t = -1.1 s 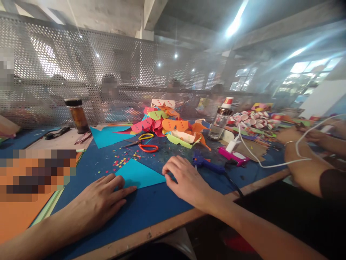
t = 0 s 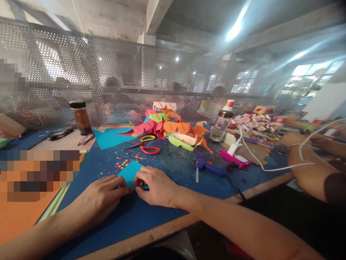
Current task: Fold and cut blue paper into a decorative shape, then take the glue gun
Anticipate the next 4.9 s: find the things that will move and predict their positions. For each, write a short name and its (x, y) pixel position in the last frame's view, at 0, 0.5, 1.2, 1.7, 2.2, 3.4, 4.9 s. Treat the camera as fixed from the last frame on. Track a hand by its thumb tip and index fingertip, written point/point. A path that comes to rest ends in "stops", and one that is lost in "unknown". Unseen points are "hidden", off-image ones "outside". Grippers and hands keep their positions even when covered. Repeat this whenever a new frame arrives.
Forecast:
left hand: (121, 191)/(135, 191) (126, 188)/(131, 192) (126, 187)/(130, 191) (121, 188)/(124, 192) (112, 189)/(114, 193) (90, 188)/(93, 193) (124, 189)/(126, 195)

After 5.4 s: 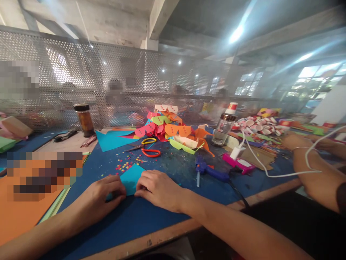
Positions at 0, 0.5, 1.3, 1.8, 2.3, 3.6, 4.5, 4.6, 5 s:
left hand: (122, 192)/(123, 199) (123, 192)/(120, 197) (123, 190)/(117, 194) (121, 190)/(114, 194) (119, 191)/(112, 194) (111, 194)/(105, 196) (100, 195)/(111, 196) (104, 194)/(114, 197) (120, 193)/(132, 195)
right hand: (135, 195)/(139, 192) (135, 192)/(141, 191) (137, 191)/(144, 189) (138, 190)/(145, 188) (139, 190)/(145, 189) (150, 188)/(152, 187) (152, 186)/(153, 188) stops

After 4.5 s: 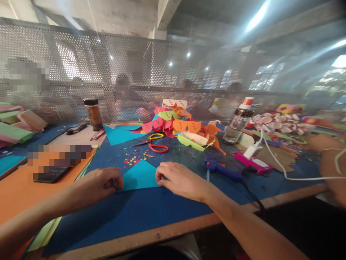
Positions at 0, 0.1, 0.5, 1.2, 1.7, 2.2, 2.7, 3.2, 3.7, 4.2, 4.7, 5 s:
left hand: (110, 187)/(120, 189) (114, 186)/(123, 190) (129, 187)/(140, 189) (128, 187)/(145, 189) (127, 187)/(144, 189) (126, 187)/(145, 189) (125, 187)/(144, 189) (126, 187)/(145, 190) (138, 185)/(144, 190) (136, 184)/(141, 187) (134, 184)/(137, 187) (131, 184)/(133, 188)
right hand: (160, 182)/(161, 184) (160, 182)/(160, 184) (160, 182)/(158, 185) (149, 185)/(150, 186) (159, 184)/(158, 184) (174, 181)/(172, 183) (184, 180)/(182, 182) (179, 173)/(177, 174) (153, 184)/(150, 184) stops

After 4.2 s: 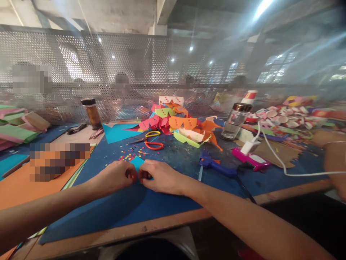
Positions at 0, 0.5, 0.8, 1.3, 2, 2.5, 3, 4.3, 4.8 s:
left hand: (128, 179)/(134, 183) (126, 180)/(130, 183) (124, 180)/(126, 184) (114, 181)/(116, 185) (100, 183)/(99, 187) (91, 183)/(95, 182) (123, 181)/(130, 185) (125, 178)/(122, 181) (124, 178)/(121, 182)

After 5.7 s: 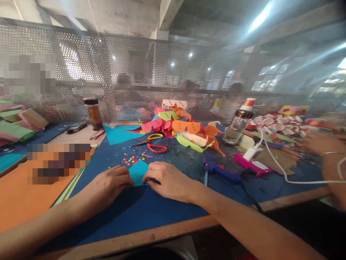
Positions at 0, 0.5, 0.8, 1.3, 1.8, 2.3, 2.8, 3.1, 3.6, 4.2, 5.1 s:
left hand: (127, 181)/(133, 189) (134, 182)/(137, 186) (137, 182)/(138, 186) (137, 182)/(140, 186) (135, 183)/(139, 186) (135, 183)/(138, 187) (137, 182)/(139, 186) (137, 183)/(138, 187) (138, 182)/(138, 186) (134, 183)/(138, 185) (127, 183)/(129, 186)
right hand: (148, 182)/(144, 184) (147, 182)/(144, 183) (146, 183)/(144, 182) (147, 183)/(146, 182) (153, 182)/(151, 183) (160, 182)/(158, 183) (170, 180)/(168, 181) (177, 179)/(175, 180) (165, 172)/(165, 175) (151, 182)/(149, 182) (150, 182)/(150, 182)

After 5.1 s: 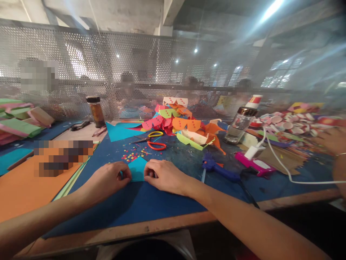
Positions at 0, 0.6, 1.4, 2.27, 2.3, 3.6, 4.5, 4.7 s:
left hand: (126, 177)/(128, 180) (117, 178)/(117, 181) (107, 179)/(106, 182) (120, 181)/(125, 183) (122, 181)/(127, 183) (126, 174)/(125, 179) (130, 176)/(134, 179) (130, 177)/(133, 180)
right hand: (148, 178)/(148, 177) (148, 177)/(148, 177) (149, 177)/(149, 178) (145, 180)/(147, 178) (144, 181)/(147, 178) (146, 175)/(149, 175) (141, 178)/(139, 178) (144, 177)/(142, 179)

